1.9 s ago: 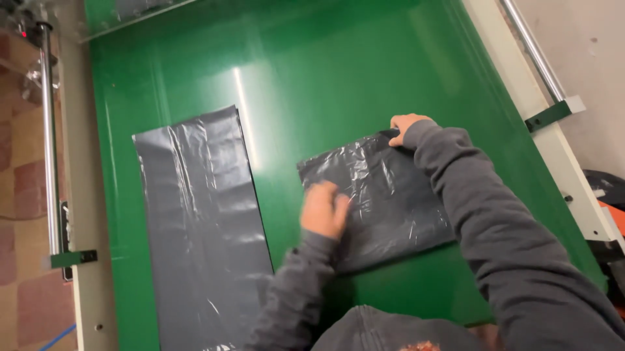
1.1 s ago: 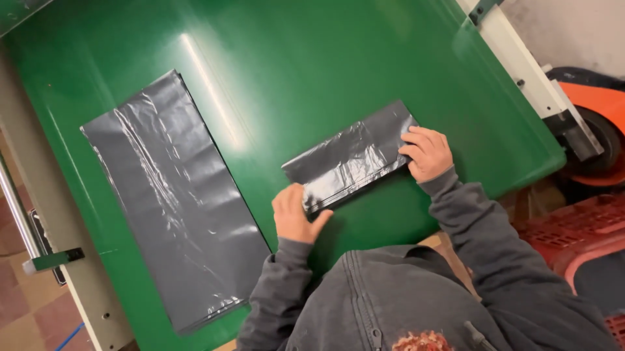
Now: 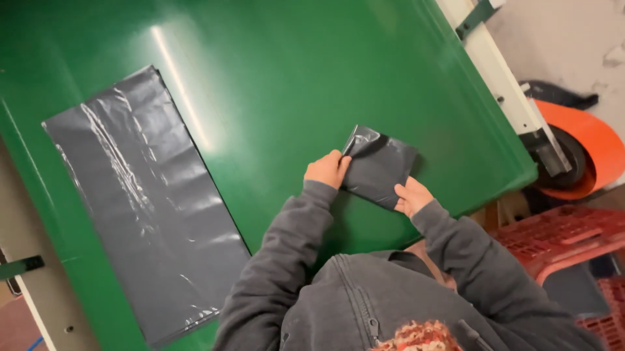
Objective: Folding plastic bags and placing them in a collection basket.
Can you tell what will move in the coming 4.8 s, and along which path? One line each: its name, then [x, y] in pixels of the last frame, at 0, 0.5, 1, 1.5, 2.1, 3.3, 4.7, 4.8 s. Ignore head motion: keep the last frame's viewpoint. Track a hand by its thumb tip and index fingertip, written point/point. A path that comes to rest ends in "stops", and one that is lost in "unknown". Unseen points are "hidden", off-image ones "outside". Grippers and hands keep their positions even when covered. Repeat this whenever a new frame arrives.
dark gray plastic bag: [379, 167] [373, 151] [368, 188] [368, 188] [368, 188] [368, 188] [376, 113] [373, 111]
dark gray plastic bag: [151, 205] [151, 205] [143, 238] [167, 279] [206, 233] [162, 239] [376, 109] [373, 108]
left hand: [349, 157]/[338, 162] [316, 179]/[308, 170] [243, 337]/[203, 316] outside [110, 233]/[107, 232] [134, 304]/[113, 294] [356, 97]/[337, 90] [360, 94]/[338, 86]
right hand: [395, 185]/[389, 171] [338, 171]/[330, 146] [243, 297]/[226, 283] [239, 345]/[232, 345] [196, 180]/[198, 170] [196, 233]/[178, 228] [390, 108]/[405, 98] [391, 104]/[408, 95]

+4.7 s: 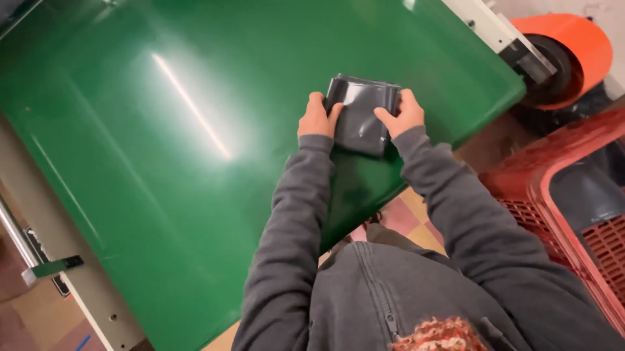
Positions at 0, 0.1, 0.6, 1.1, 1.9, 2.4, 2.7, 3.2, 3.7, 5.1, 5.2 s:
dark gray plastic bag: [362, 117] [358, 116] [378, 110] outside [561, 159] hidden hidden hidden hidden hidden hidden
dark gray plastic bag: [362, 113] [360, 112] [399, 105] outside [579, 156] hidden hidden hidden hidden hidden hidden
dark gray plastic bag: hidden hidden hidden hidden outside outside [340, 64] [343, 81] [335, 144] [302, 135] [300, 133]
left hand: [342, 104]/[322, 99] [345, 100]/[322, 95] [383, 93]/[380, 80] [453, 162]/[460, 133] [382, 181]/[383, 165] [388, 193]/[380, 172] [388, 207]/[376, 169] [383, 194]/[371, 179] [291, 192]/[287, 193] [250, 181]/[259, 172] [261, 181]/[252, 175]
right hand: [376, 110]/[390, 99] [376, 107]/[392, 96] [394, 98]/[416, 42] outside [590, 165]/outside [499, 135]/[500, 113] [423, 100]/[447, 72] [442, 85]/[455, 69] [435, 115]/[412, 109] [355, 113]/[344, 110] [354, 111]/[344, 108]

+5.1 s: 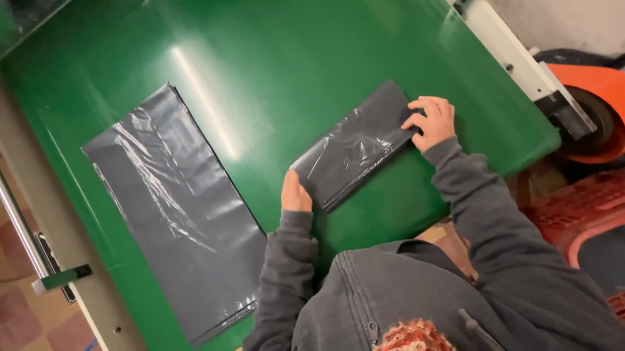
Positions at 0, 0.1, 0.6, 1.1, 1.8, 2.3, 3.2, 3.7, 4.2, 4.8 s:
dark gray plastic bag: [353, 146] [352, 145] [373, 164] [386, 166] [398, 200] stops
dark gray plastic bag: [181, 210] [181, 210] [181, 210] [181, 210] [125, 295] [144, 344] [198, 240] [169, 259] [196, 282] [238, 292]
left hand: [287, 178]/[296, 169] [298, 184]/[290, 174] [361, 213]/[357, 208] [358, 155]/[344, 163] outside/[212, 324] outside [135, 213]/[128, 212] [102, 255]/[157, 229] [190, 308]/[188, 297] [228, 290]/[225, 272]
right hand: [418, 133]/[407, 128] [417, 131]/[407, 126] [368, 216]/[353, 201] [406, 174]/[398, 170] [264, 305]/[248, 287] [258, 337]/[243, 341] [222, 172]/[216, 147] [219, 218]/[207, 214] [245, 292]/[223, 276] [255, 308]/[236, 294]

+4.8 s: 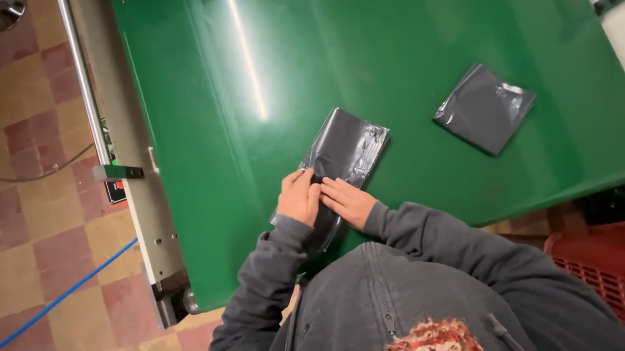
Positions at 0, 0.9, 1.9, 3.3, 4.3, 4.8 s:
dark gray plastic bag: [484, 109] [484, 109] [484, 109] outside outside hidden
dark gray plastic bag: [334, 174] [341, 171] [439, 89] outside outside hidden
left hand: [315, 185]/[309, 171] [337, 210]/[333, 208] [418, 82]/[400, 81] [390, 109]/[380, 98] [411, 126]/[404, 116] [425, 143]/[423, 127]
right hand: [338, 207]/[321, 191] [340, 202]/[324, 184] [449, 90]/[474, 63] outside outside outside

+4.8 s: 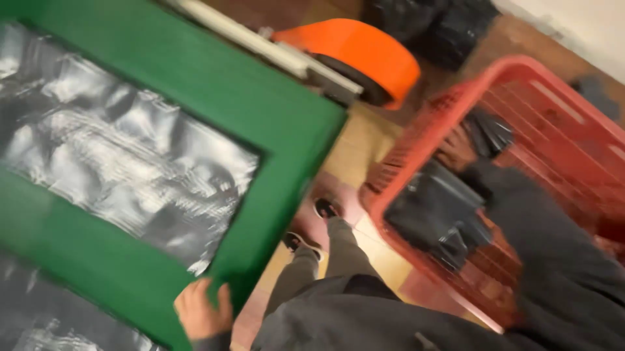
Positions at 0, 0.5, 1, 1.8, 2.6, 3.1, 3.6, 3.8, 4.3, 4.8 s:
dark gray plastic bag: [122, 151] [122, 151] [159, 182] [198, 222] [167, 260] [189, 266] [213, 252] [213, 266] [202, 299] [202, 299]
dark gray plastic bag: [54, 317] [54, 317] [54, 317] [54, 317] [54, 317] [54, 317] [54, 317] [54, 317] outside outside
left hand: [223, 284]/[207, 278] [227, 283]/[197, 267] [239, 290]/[193, 279] [99, 257]/[97, 258] [94, 317]/[129, 275] [203, 323]/[197, 317] [172, 272]/[170, 271] [171, 297]/[160, 300] outside outside
right hand: [437, 155]/[434, 141] [324, 133]/[319, 128] [261, 163]/[274, 143] [160, 149]/[183, 149] [193, 232]/[176, 236] [212, 318]/[184, 310] [241, 240]/[241, 243] [253, 244]/[255, 242] outside outside

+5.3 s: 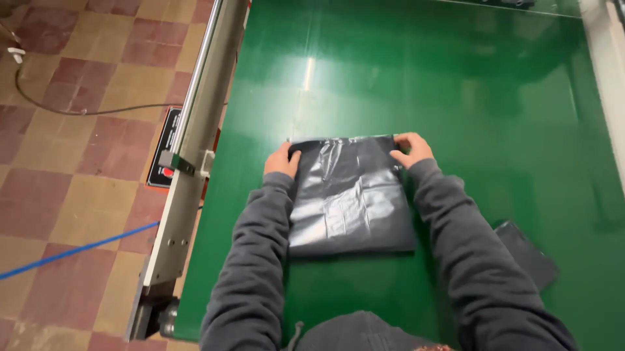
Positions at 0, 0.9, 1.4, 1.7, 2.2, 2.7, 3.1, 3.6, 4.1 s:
dark gray plastic bag: [524, 256] [524, 256] [524, 256] [524, 256] [551, 202] [619, 248] outside outside hidden
dark gray plastic bag: [350, 196] [353, 213] [404, 239] [398, 228] [506, 194] [504, 203] outside outside hidden
left hand: [299, 151]/[290, 145] [334, 252]/[327, 214] [399, 236]/[393, 244] [414, 226]/[398, 216] [530, 183]/[509, 177] [587, 222]/[587, 213] outside [557, 256]/[559, 243] [572, 291]/[580, 266]
right hand: [393, 149]/[398, 140] [412, 241]/[407, 228] [419, 283]/[415, 268] [431, 251]/[426, 247] [574, 199]/[600, 194] [614, 229]/outside outside outside outside

